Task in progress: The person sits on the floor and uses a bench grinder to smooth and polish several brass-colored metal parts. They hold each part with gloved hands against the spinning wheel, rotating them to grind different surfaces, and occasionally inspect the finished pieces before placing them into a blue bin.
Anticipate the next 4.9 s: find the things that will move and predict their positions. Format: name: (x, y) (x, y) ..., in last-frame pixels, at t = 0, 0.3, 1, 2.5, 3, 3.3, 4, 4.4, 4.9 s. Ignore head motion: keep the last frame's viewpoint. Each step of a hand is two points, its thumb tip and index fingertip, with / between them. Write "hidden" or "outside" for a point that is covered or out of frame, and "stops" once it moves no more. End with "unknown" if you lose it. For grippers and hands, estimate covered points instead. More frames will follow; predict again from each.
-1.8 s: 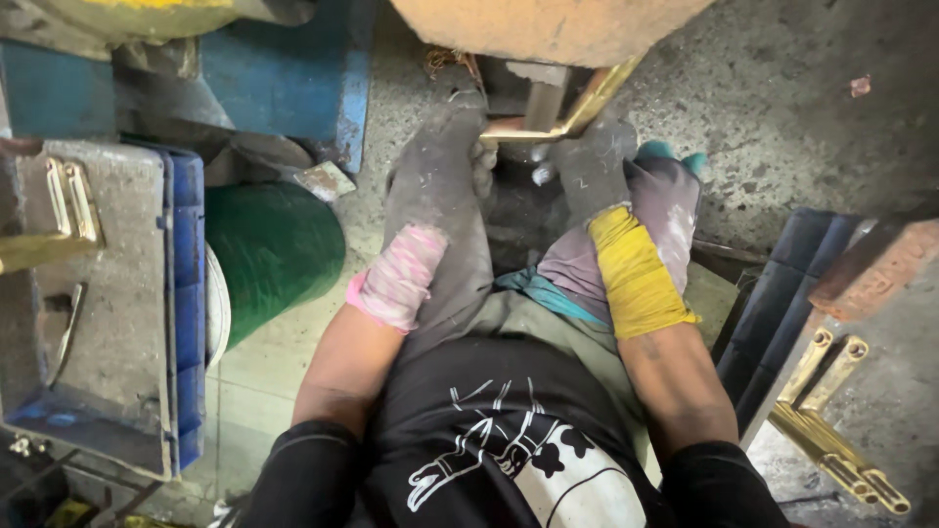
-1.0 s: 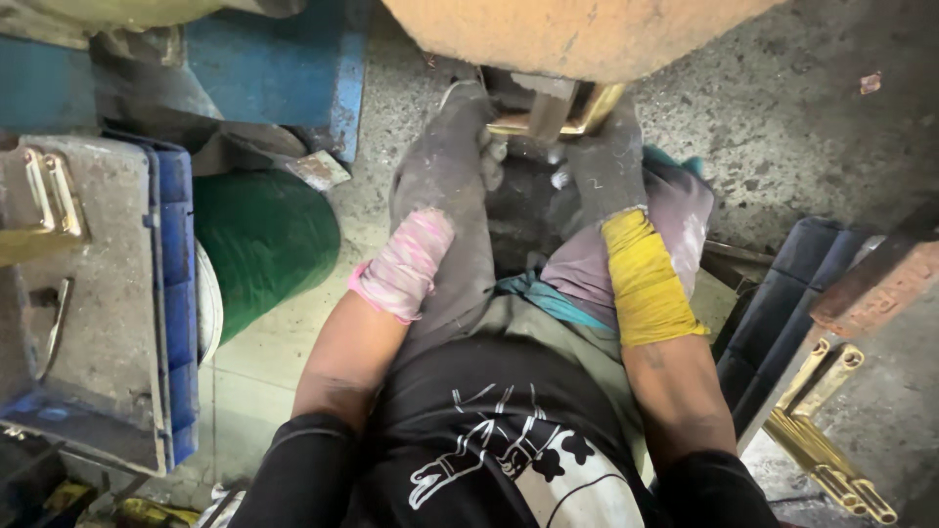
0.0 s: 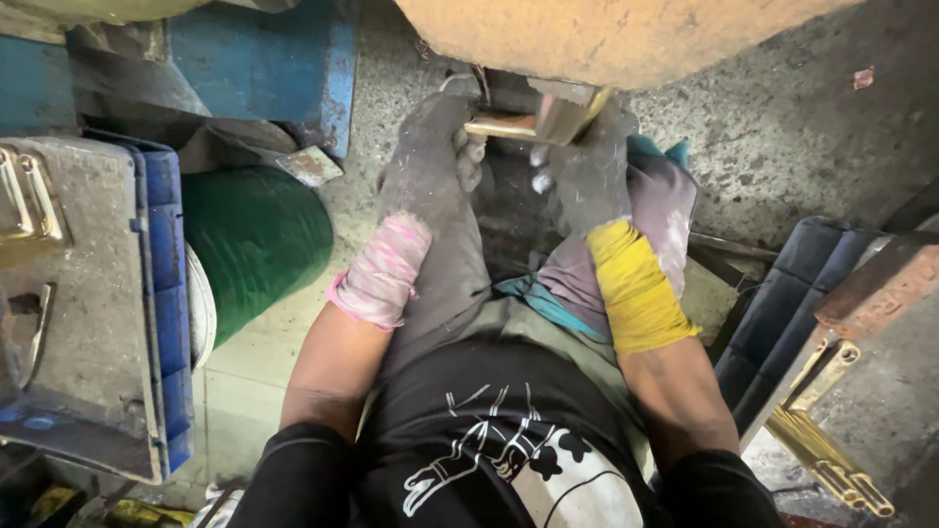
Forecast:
bent brass faucet spout: (584, 117) (585, 113) (572, 118) (645, 199) (680, 231) (684, 254) (647, 161) (640, 133) (632, 121)
left hand: (457, 103)/(478, 96) (460, 106)/(475, 116) (486, 128)/(497, 118) (506, 215)/(512, 211) (474, 314)/(485, 245) (464, 321)/(482, 267) (491, 167)/(520, 154) (512, 125)/(532, 139) (516, 125)/(532, 129)
right hand: (557, 136)/(569, 114) (549, 125)/(567, 112) (560, 134)/(569, 114) (608, 202)/(625, 174) (635, 241)/(653, 211) (640, 258)/(641, 235) (590, 177)/(648, 120) (592, 155)/(639, 134) (589, 150)/(620, 123)

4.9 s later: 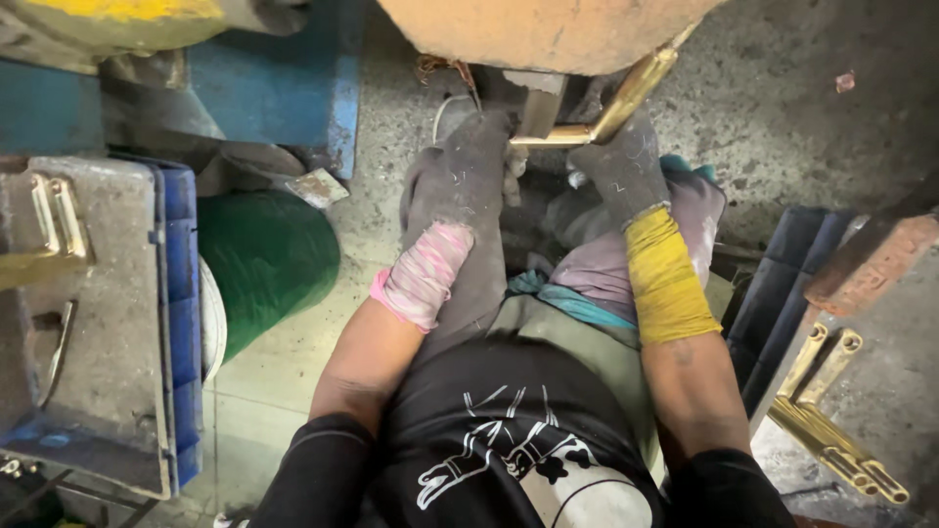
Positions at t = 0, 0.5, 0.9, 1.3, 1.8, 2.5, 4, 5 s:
bent brass faucet spout: (612, 119) (568, 119) (569, 113) (599, 116) (565, 108) (591, 119) (620, 124) (583, 246)
left hand: (503, 126)/(519, 130) (456, 125)/(470, 139) (473, 133)/(477, 116) (501, 119)/(523, 111) (458, 93)/(471, 111) (493, 118)/(512, 118) (514, 105)/(527, 134) (482, 333)/(507, 292)
right hand: (576, 150)/(604, 125) (526, 150)/(554, 117) (526, 144)/(564, 110) (567, 151)/(595, 104) (523, 135)/(553, 97) (563, 127)/(592, 95) (588, 149)/(592, 143) (545, 337)/(599, 199)

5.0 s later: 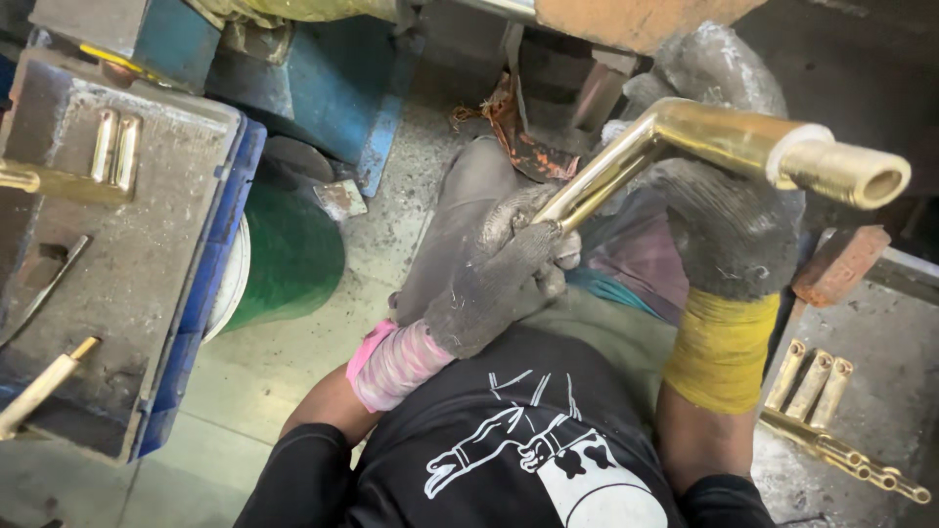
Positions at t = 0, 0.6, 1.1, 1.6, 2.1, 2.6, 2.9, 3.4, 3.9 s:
bent brass faucet spout: (681, 125) (671, 118) (662, 127) (654, 131) (665, 131) (658, 131) (642, 136) (549, 185) (356, 232)
left hand: (567, 229)/(586, 205) (546, 257)/(569, 253) (543, 268)/(567, 242) (548, 282)/(566, 240) (565, 302)/(566, 235) (561, 296)/(573, 234) (533, 272)/(557, 248) (417, 204)/(412, 168) (310, 210)/(276, 168)
right hand: (658, 173)/(707, 73) (774, 166)/(739, 125) (784, 174)/(744, 133) (776, 175)/(739, 139) (787, 183)/(729, 144) (766, 181)/(714, 141) (762, 175)/(717, 135) (515, 211)/(515, 169) (381, 252)/(372, 207)

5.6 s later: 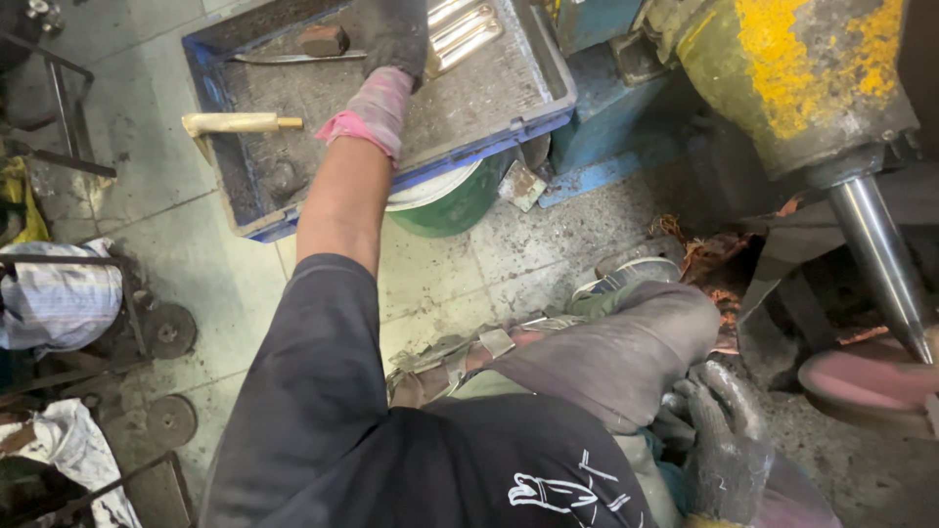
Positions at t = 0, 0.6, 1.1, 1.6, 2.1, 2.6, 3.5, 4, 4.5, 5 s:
bent brass faucet spout: hidden outside outside outside outside outside (797, 389) (801, 355) (784, 335) (787, 333)
right hand: (695, 389)/(697, 373) outside outside outside outside outside (839, 470)/(837, 450) (800, 406)/(776, 392) (778, 390)/(751, 378) (765, 382)/(744, 370)

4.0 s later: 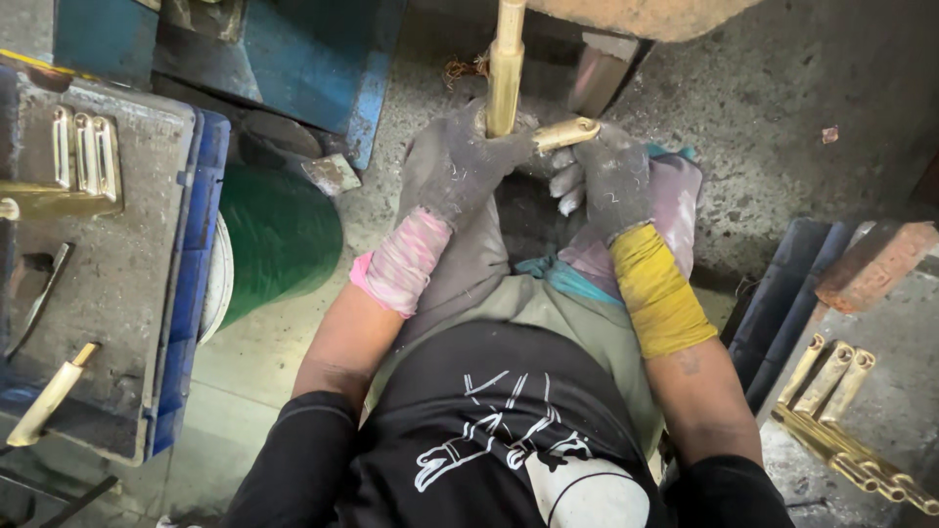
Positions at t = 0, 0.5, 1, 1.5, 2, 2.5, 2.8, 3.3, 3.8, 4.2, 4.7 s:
bent brass faucet spout: (500, 120) (495, 111) (510, 100) (525, 102) (509, 100) (470, 113) (474, 208) (663, 277) (696, 263) (683, 191) (680, 147)
left hand: (533, 134)/(520, 121) (522, 124)/(520, 123) (531, 112)/(525, 120) (541, 127)/(542, 129) (526, 124)/(528, 96) (502, 134)/(503, 146) (515, 207)/(501, 180) (493, 247)/(493, 196) (519, 181)/(541, 147) (556, 139)/(584, 133) (560, 127)/(573, 140)
right hand: (580, 135)/(562, 143) (568, 137)/(548, 149) (567, 136)/(550, 143) (578, 143)/(566, 143) (557, 153)/(545, 153) (557, 134)/(533, 144) (549, 216)/(542, 172) (609, 263)/(655, 200) (632, 234)/(673, 204) (631, 192)/(657, 165) (626, 153)/(646, 139)

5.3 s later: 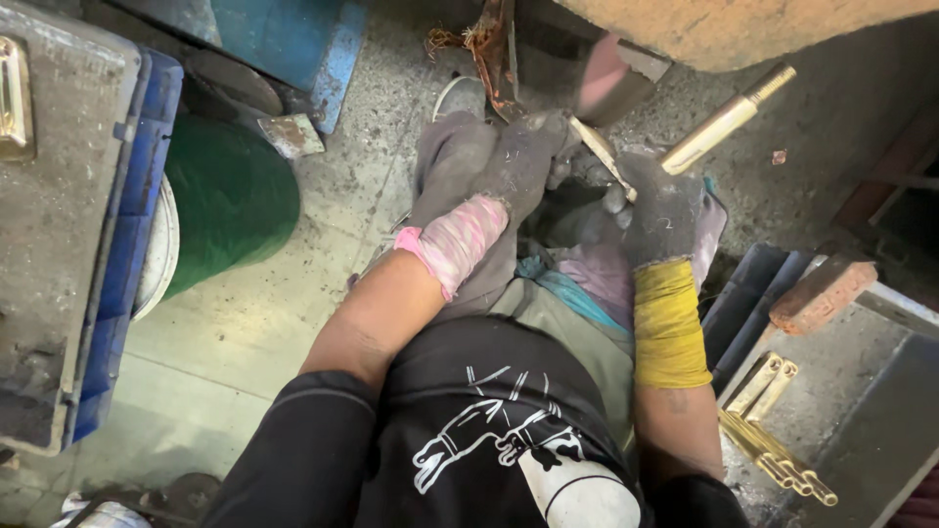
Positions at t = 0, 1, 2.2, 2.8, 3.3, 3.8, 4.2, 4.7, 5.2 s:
bent brass faucet spout: (678, 158) (670, 136) (684, 159) (671, 148) (674, 147) (680, 189) (653, 298) (630, 350) (631, 361)
left hand: (565, 118)/(570, 141) (550, 114)/(562, 128) (573, 146)/(575, 167) (558, 126)/(563, 141) (564, 130)/(570, 149) (578, 122)/(576, 146) (556, 169)/(589, 142) (527, 201)/(559, 171) (559, 235)/(589, 179)
right hand: (626, 168)/(625, 162) (632, 148)/(634, 136) (656, 139)/(641, 152) (619, 187)/(639, 131) (633, 138)/(624, 137) (627, 187)/(640, 170) (615, 268)/(653, 241) (576, 312)/(633, 273) (581, 308)/(633, 264)

